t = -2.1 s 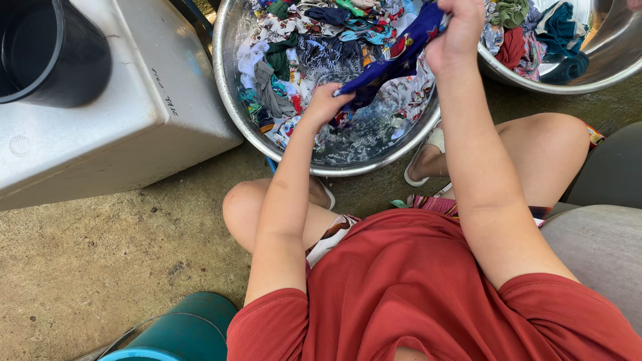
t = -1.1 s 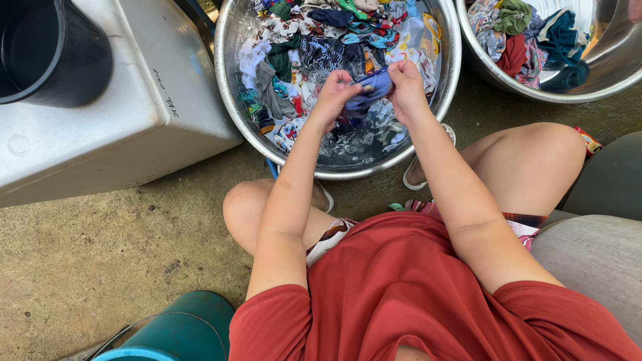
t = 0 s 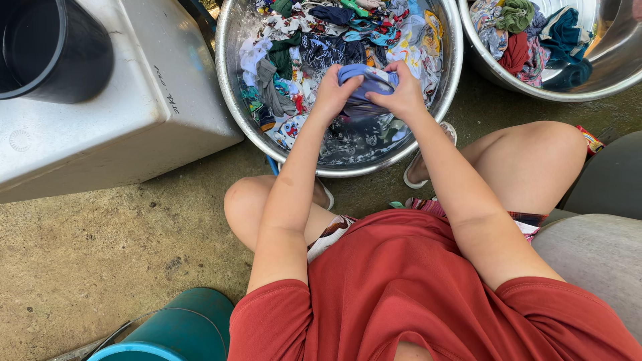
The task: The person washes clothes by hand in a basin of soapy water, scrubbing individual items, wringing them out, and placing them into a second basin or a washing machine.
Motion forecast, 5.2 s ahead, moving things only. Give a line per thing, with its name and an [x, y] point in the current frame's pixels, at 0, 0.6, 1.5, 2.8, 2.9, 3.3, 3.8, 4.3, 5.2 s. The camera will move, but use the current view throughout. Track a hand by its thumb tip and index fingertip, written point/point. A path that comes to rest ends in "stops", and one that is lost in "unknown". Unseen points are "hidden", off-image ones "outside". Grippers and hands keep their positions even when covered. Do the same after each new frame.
blue cartoon-print garment: [365, 85] [354, 89] [339, 83] [343, 83] [340, 83] [341, 99] [353, 102] [341, 92] [348, 65]
left hand: [361, 81]/[352, 77] [337, 85]/[337, 82] [345, 78]/[350, 72] [337, 72]/[346, 71] [329, 68]/[338, 66] [324, 92]/[305, 62] [343, 78]/[347, 81] [340, 70]/[346, 72] [342, 63]/[334, 43]
right hand: [373, 92]/[389, 72] [366, 105]/[376, 97] [361, 74]/[351, 81] [362, 78]/[346, 82] [354, 89]/[346, 89] [355, 86]/[355, 86] [371, 86]/[369, 76] [360, 74]/[360, 76] [349, 56]/[347, 39]

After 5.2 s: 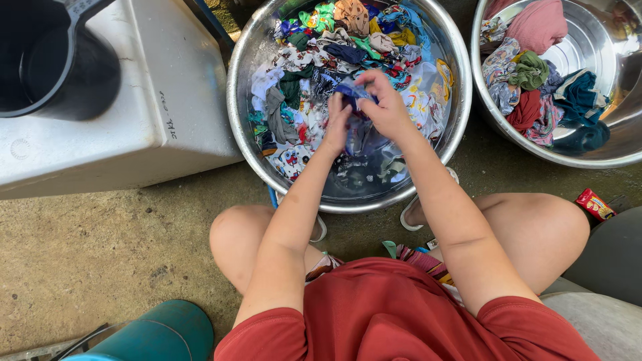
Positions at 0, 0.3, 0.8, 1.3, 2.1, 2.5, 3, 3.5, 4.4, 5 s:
blue cartoon-print garment: [357, 108] [368, 105] [362, 131] [359, 165] [369, 104] [371, 124] [379, 121] [363, 143] [371, 147] [540, 106]
left hand: [351, 104]/[346, 84] [342, 125]/[342, 97] [345, 153]/[358, 121] [351, 166]/[351, 149] [357, 140]/[358, 136] [365, 161]/[365, 151] [352, 126]/[346, 106] [359, 136]/[346, 114] [365, 135]/[370, 142] [365, 129]/[371, 132]
right hand: [358, 102]/[358, 85] [394, 101]/[391, 101] [372, 150]/[374, 124] [372, 160]/[367, 152] [371, 142]/[368, 125] [357, 160]/[361, 147] [398, 102]/[396, 105] [371, 124]/[357, 126] [360, 141]/[371, 145] [550, 113]/[534, 108]

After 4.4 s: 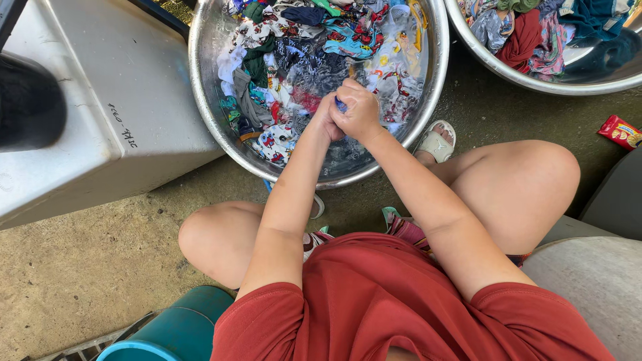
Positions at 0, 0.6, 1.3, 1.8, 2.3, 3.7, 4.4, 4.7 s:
blue cartoon-print garment: [341, 104] [534, 17] [542, 23] stops
white garment with red print: [395, 102] [395, 102] [368, 106] [383, 70] [376, 70] [335, 86] [359, 120] [357, 115]
left hand: [346, 92]/[352, 98] [349, 84]/[358, 86] [378, 125]/[371, 103] [347, 84]/[351, 80] [323, 91]/[326, 89] [295, 74]/[301, 65] [341, 118]/[332, 96] [356, 132]/[350, 117]
right hand: [331, 100]/[344, 102] [555, 21]/[540, 18] [363, 114]/[365, 110] [415, 23]/[419, 14] [441, 7]/outside [365, 137]/[377, 125] [372, 82]/[370, 82] [351, 100]/[349, 89]

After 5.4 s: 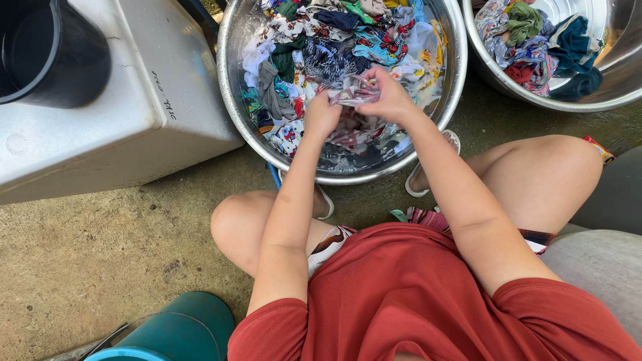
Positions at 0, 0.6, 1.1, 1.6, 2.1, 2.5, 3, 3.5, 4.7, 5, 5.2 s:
white garment with red print: [355, 105] [352, 110] [342, 107] [345, 104] [368, 88] [353, 112] [341, 82] [358, 112] [352, 99] stops
left hand: [339, 105]/[336, 94] [341, 101]/[346, 103] [350, 93]/[354, 92] [351, 98]/[353, 91] [351, 94]/[352, 93] [355, 91]/[362, 102] [336, 70]/[349, 69] [354, 101]/[354, 77] [352, 79]/[355, 85] [342, 70]/[354, 70] [356, 73]/[365, 76]
right hand: [364, 105]/[365, 81] [361, 102]/[363, 87] [365, 86]/[362, 91] [358, 93]/[356, 96] [405, 43]/[405, 47] [382, 70]/[384, 69] [360, 88]/[356, 71] [357, 100]/[349, 93] [371, 72]/[385, 56] [361, 88]/[365, 77] [365, 74]/[365, 72]

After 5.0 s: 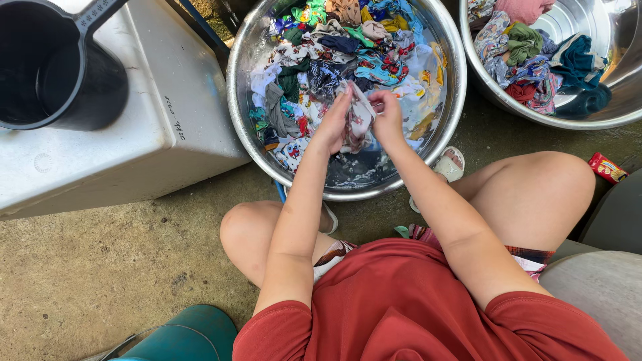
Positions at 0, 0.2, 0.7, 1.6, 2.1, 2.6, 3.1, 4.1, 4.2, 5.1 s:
white garment with red print: [358, 118] [358, 121] [361, 112] [352, 86] [350, 127] [359, 153] [379, 82] [365, 140] [360, 123] [372, 124]
left hand: [347, 91]/[359, 89] [361, 93]/[369, 96] [361, 98]/[366, 92] [345, 92]/[328, 77] [347, 153]/[344, 126] [354, 162]/[349, 148] [362, 85]/[346, 83] [365, 128]/[362, 129] [369, 101]/[359, 106] [371, 137]/[371, 103]
right hand: [366, 107]/[370, 96] [370, 93]/[370, 91] [363, 90]/[353, 97] [365, 78]/[369, 62] [367, 129]/[364, 115] [367, 142]/[366, 132] [424, 40]/[422, 34] [359, 149]/[361, 137] [354, 128]/[356, 124] [378, 109]/[362, 114]

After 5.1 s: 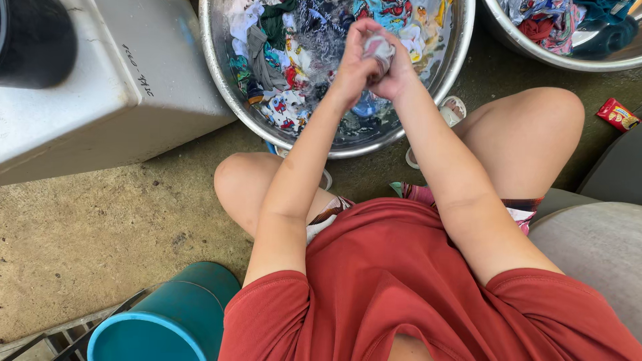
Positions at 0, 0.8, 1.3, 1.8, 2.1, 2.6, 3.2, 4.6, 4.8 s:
white garment with red print: [377, 52] [351, 56] [333, 89] [361, 43] outside outside stops
white garment with yellow print: [412, 43] [412, 43] [412, 43] [412, 43] [412, 43] [412, 43] [396, 62] [349, 39] [348, 47]
left hand: [376, 65]/[376, 22] [335, 26]/[336, 31] [352, 66]/[363, 62] [338, 28]/[359, 36] outside outside [381, 60]/[384, 49] [337, 41]/[332, 35] [323, 45]/[320, 26]
right hand: [384, 33]/[365, 41] [357, 23]/[358, 31] [323, 103]/[326, 97] [363, 43]/[371, 22] outside outside [403, 60]/[405, 52] [362, 46]/[367, 22] [368, 81]/[368, 62]

